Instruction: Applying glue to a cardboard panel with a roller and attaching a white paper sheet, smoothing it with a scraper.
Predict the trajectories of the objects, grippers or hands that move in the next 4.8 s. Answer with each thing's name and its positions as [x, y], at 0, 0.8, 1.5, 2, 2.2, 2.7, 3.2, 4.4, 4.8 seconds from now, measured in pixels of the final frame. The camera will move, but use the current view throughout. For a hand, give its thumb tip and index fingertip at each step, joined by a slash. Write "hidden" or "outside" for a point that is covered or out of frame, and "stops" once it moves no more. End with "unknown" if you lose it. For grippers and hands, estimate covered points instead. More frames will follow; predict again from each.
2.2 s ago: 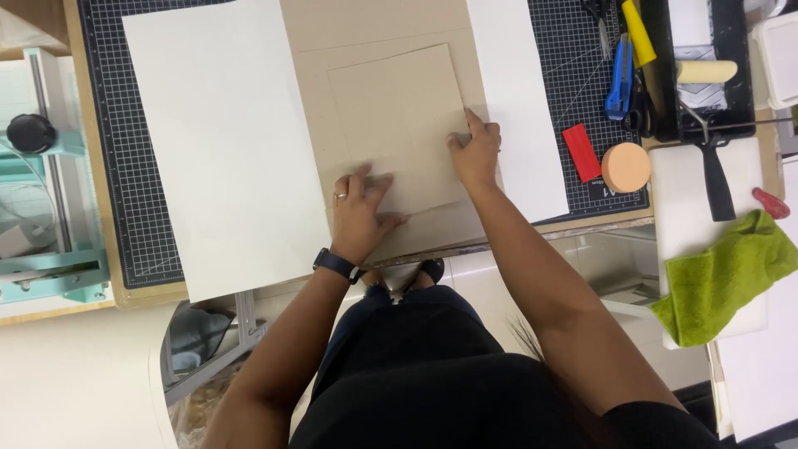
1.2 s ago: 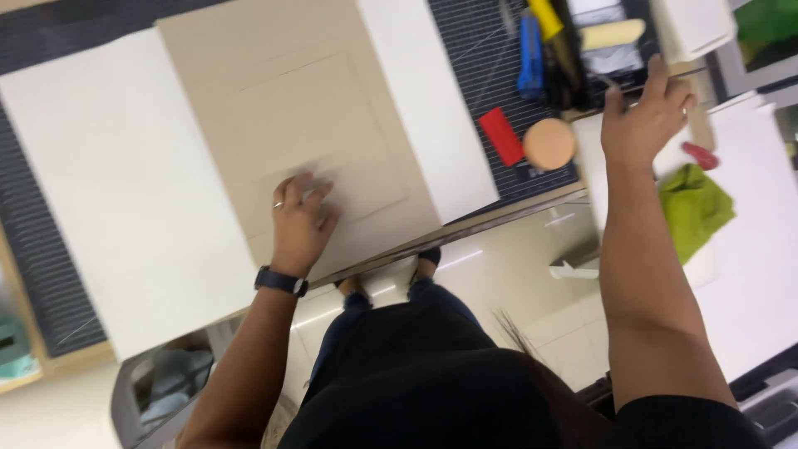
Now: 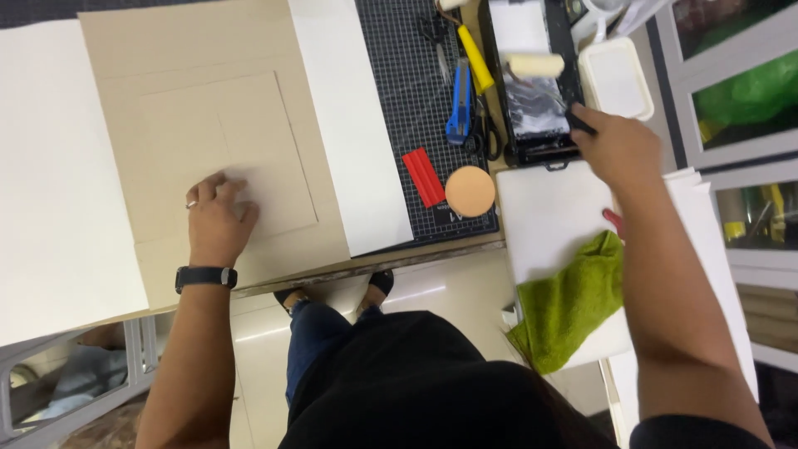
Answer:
glue roller with black handle: [555, 100] [261, 149] [183, 170] [156, 189] [135, 154] [136, 172] [142, 265] [108, 164] [201, 287]
left hand: [249, 207]/[243, 185] [263, 214]/[247, 191] [278, 288]/[267, 247] [270, 293]/[265, 256] [260, 304]/[258, 265] [225, 317]/[221, 281] [168, 316]/[164, 287] [162, 309]/[160, 288] [164, 307]/[159, 288]
right hand: [576, 132]/[574, 108] [315, 199]/[299, 170] [189, 224]/[199, 193] [162, 246]/[172, 214] [141, 211]/[143, 175] [144, 231]/[151, 198] [129, 343]/[152, 298] [111, 226]/[116, 187] [197, 377]/[218, 328]

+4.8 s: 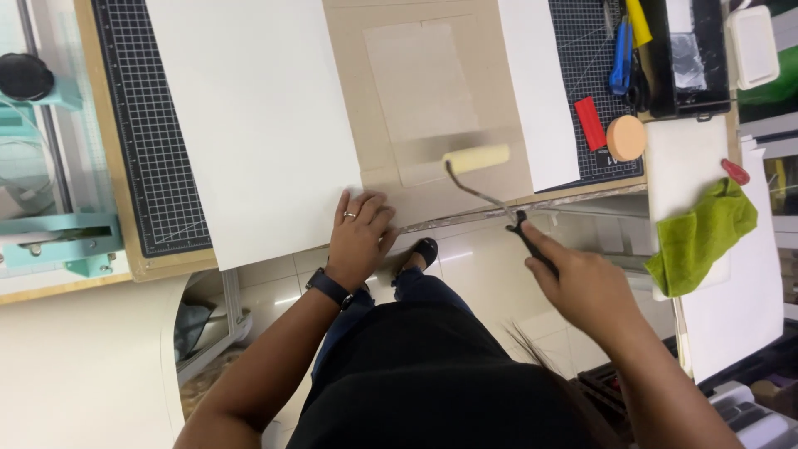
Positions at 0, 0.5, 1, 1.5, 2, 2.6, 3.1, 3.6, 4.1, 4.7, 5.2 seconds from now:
glue roller with black handle: [491, 200] [472, 86] [476, 90] [504, 185] [473, 90] [491, 187] [452, 136] [494, 169] [507, 147] [547, 148] [721, 76]
left hand: [395, 230]/[393, 212] [397, 227]/[391, 215] [402, 229]/[392, 214] [402, 228]/[393, 214] [402, 228]/[393, 213] [403, 228]/[393, 212] [401, 229]/[395, 214] [405, 226]/[394, 212] [407, 227]/[396, 213] [411, 224]/[396, 212] [461, 54]/[457, 38]
right hand: [535, 266]/[526, 231] [500, 140]/[495, 109] [506, 145]/[502, 114] [555, 234]/[541, 202] [511, 141]/[503, 113] [552, 244]/[538, 215] [487, 196]/[481, 159] [592, 167]/[554, 161] [601, 131]/[565, 129] [649, 141]/[621, 132] [762, 122]/[769, 98]

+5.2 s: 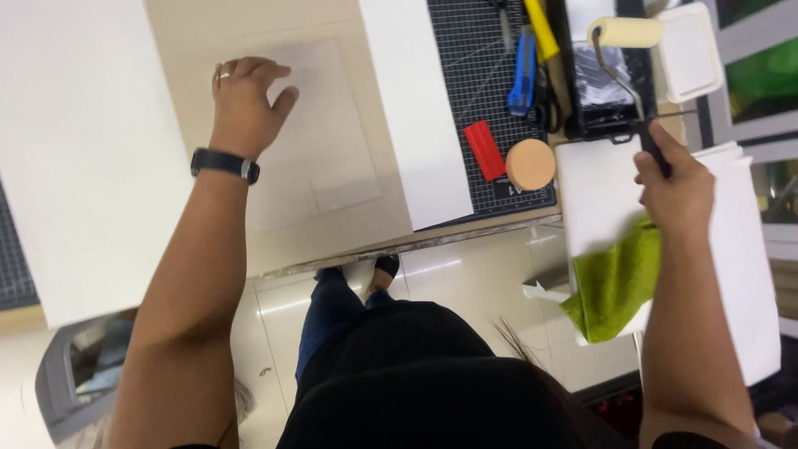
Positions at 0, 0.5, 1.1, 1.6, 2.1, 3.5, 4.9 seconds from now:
glue roller with black handle: [631, 92] [605, 116] [603, 96] stops
small cardboard panel: [327, 122] [327, 122] [357, 144] [375, 137] [403, 139] [409, 85] [407, 88]
left hand: [291, 90]/[288, 72] [293, 44]/[292, 17] [350, 139]/[312, 98] [403, 140]/[316, 98] [420, 124]/[357, 101] [347, 47]/[365, 28] [372, 64]/[362, 30]
right hand: [644, 155]/[655, 126] [603, 157]/[630, 124] [378, 178]/[399, 163] [397, 161]/[400, 150] [409, 163]/[407, 146] [379, 109]/[411, 62] [376, 111]/[411, 67]

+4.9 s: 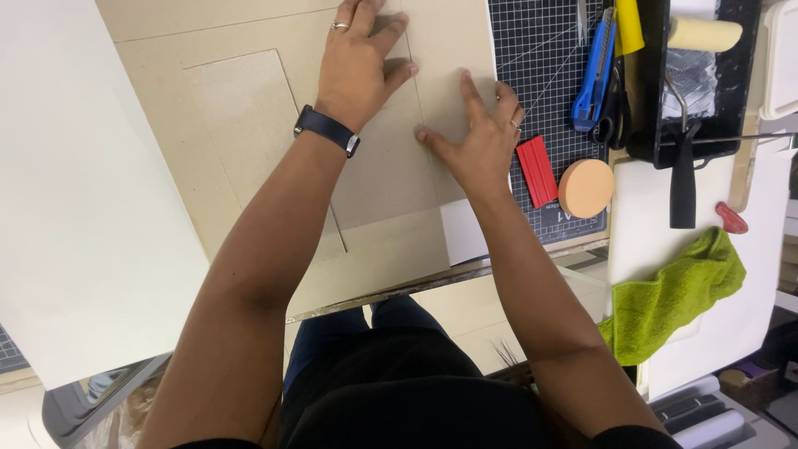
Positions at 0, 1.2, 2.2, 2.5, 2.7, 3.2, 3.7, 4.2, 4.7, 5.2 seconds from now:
left hand: [413, 67]/[403, 22] [416, 67]/[405, 21] [431, 116]/[429, 66] [431, 117]/[430, 69] [430, 117]/[429, 68] [432, 117]/[429, 67] [429, 117]/[427, 68] [431, 115]/[427, 63] [442, 136]/[440, 72] [430, 165]/[431, 112]
right hand: [416, 132]/[465, 76] [421, 127]/[462, 78] [444, 136]/[504, 77] [459, 215]/[460, 209] [460, 210]/[446, 206] [463, 207]/[444, 206] [474, 133]/[498, 110] [452, 137]/[498, 107] [480, 75]/[483, 40] [455, 31]/outside

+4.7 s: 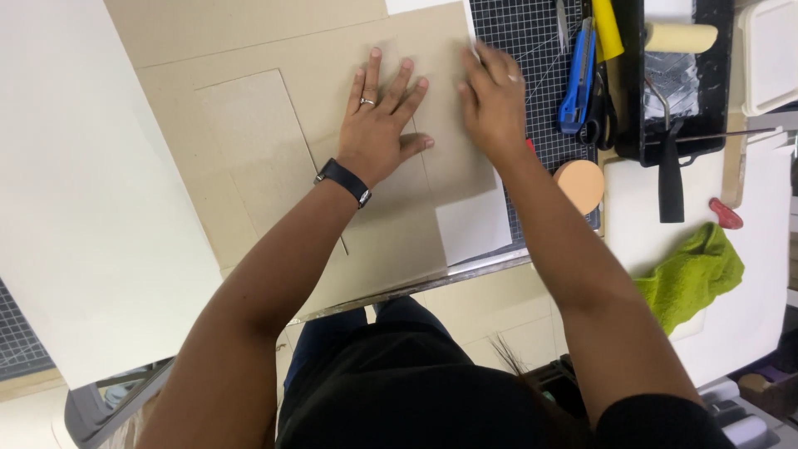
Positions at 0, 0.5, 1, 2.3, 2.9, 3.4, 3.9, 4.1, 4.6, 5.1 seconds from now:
small cardboard panel: [444, 102] [444, 102] [444, 102] [444, 102] [436, 169] [380, 320] [342, 365] [292, 375] [235, 405] [61, 336]
small cardboard panel: [264, 162] [264, 162] [264, 162] [264, 162] [263, 201] [233, 235] [215, 284] [208, 273] [219, 258] [195, 169]
large cardboard backed with white paper: [289, 131] [289, 131] [289, 131] [289, 131] [297, 165] [276, 229] [258, 271] [243, 273] [222, 276] [189, 209]
red plastic scraper: [530, 147] [530, 147] [530, 147] [530, 147] [530, 147] [530, 147] [530, 147] [530, 147] [530, 147] [519, 161]
left hand: [432, 142]/[427, 83] [422, 170]/[421, 120] [427, 170]/[424, 119] [450, 239]/[468, 218] [377, 351]/[383, 326] [228, 440]/[286, 376] outside/[264, 432] [249, 447]/[249, 419] outside/[167, 440] outside
right hand: [465, 85]/[466, 53] [440, 46]/[439, 14] [482, 105]/[488, 82] unknown

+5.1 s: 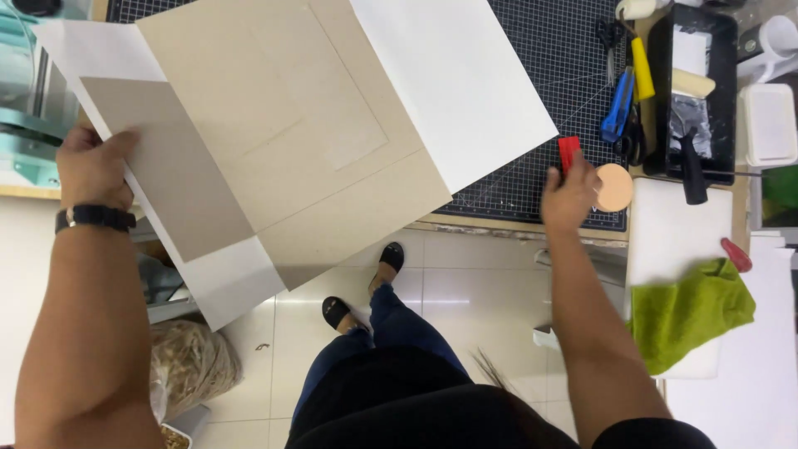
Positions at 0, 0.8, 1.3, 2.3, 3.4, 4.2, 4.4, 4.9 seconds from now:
small cardboard panel: [168, 168] [138, 144] [156, 89] [186, 83] [185, 79] [203, 75] [211, 73] [184, 76]
small cardboard panel: [322, 90] [308, 85] [333, 78] [352, 73] stops
large cardboard backed with white paper: [297, 125] [277, 101] [302, 94] [318, 84] stops
red plastic scraper: [570, 155] [587, 135] stops
left hand: [136, 133]/[120, 127] [103, 92]/[88, 83] [145, 42]/[123, 18] [219, 61]/[215, 5] [170, 101]/[143, 79] [200, 89]/[149, 81] [218, 90]/[150, 78] [206, 119]/[129, 95]
right hand: [553, 168]/[572, 152] [516, 98]/[523, 78] [453, 171]/[468, 144] [458, 170]/[474, 147] [251, 147]/[242, 135] [213, 115]/[213, 105] [204, 114]/[210, 103] [200, 118]/[203, 96]

